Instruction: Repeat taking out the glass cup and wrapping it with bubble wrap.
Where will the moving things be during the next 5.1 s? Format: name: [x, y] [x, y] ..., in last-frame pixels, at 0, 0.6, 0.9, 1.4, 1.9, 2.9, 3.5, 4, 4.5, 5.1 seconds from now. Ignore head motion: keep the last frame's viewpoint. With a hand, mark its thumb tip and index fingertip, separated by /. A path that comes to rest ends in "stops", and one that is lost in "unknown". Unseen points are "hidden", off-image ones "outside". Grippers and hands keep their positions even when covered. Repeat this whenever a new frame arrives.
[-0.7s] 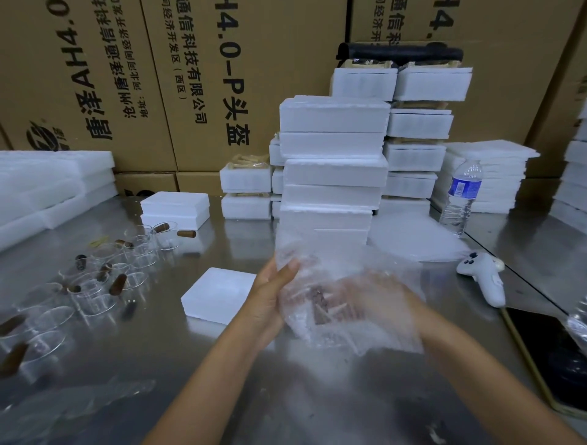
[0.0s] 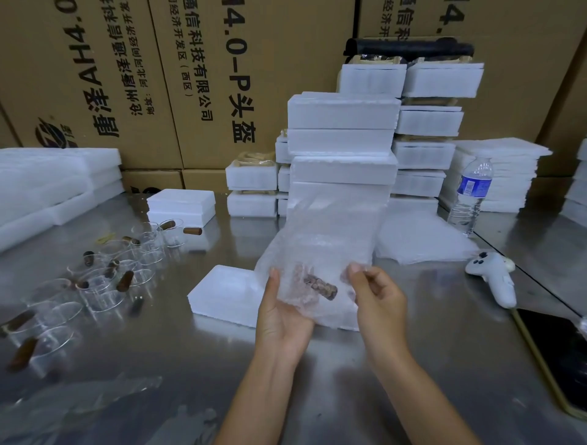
glass cup with wooden handle: [301, 283] [311, 285] [316, 286] [319, 296] [318, 292] [315, 296] [330, 300] [310, 281] [324, 261] [326, 275]
bubble wrap sheet: [323, 257] [330, 263] [330, 267] [325, 270] [319, 281] [321, 291] [333, 300] [314, 281] [325, 262] [328, 278]
left hand: [293, 268]/[311, 256] [338, 295]/[310, 257] [341, 303]/[320, 264] [327, 286]/[317, 261] [343, 298]/[312, 256] [328, 287]/[317, 257] [360, 309]/[345, 260] [320, 280]/[301, 257] [318, 253]/[293, 237] [323, 280]/[309, 259]
right hand: [349, 264]/[346, 272] [340, 260]/[341, 285] [334, 270]/[339, 293] [352, 246]/[346, 233] [321, 272]/[321, 270] [340, 254]/[312, 267] [337, 281]/[330, 266] [351, 264]/[341, 268] [359, 255]/[358, 258] [353, 277]/[354, 269]

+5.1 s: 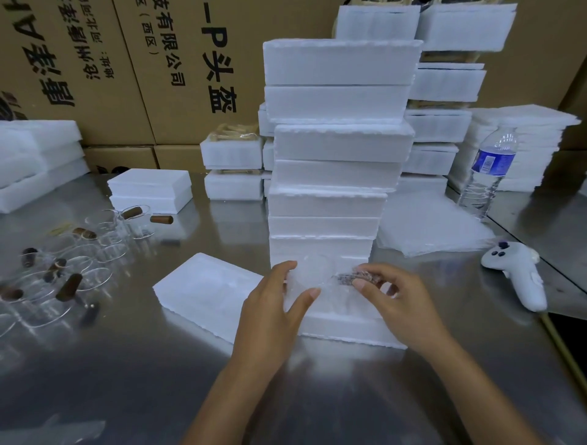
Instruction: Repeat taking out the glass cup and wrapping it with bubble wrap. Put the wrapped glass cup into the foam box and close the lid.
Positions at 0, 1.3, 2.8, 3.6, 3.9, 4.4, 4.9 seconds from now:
white foam box base: [341, 317] [334, 310] [331, 327] [331, 324] [329, 323] [272, 338] [217, 323]
white foam box lid: [209, 295] [207, 291] [335, 282] [334, 287] [333, 286] [271, 301] [210, 288]
left hand: [315, 285]/[297, 257] [247, 304]/[248, 289] [280, 267]/[279, 244] [279, 272]/[285, 250] [282, 271]/[287, 254] [230, 296]/[233, 283] [168, 286]/[169, 279]
right hand: [353, 281]/[354, 271] [379, 274]/[378, 263] [381, 264]/[369, 254] [376, 271]/[365, 277] [383, 273]/[376, 268] [338, 312]/[322, 289] [294, 357]/[296, 318]

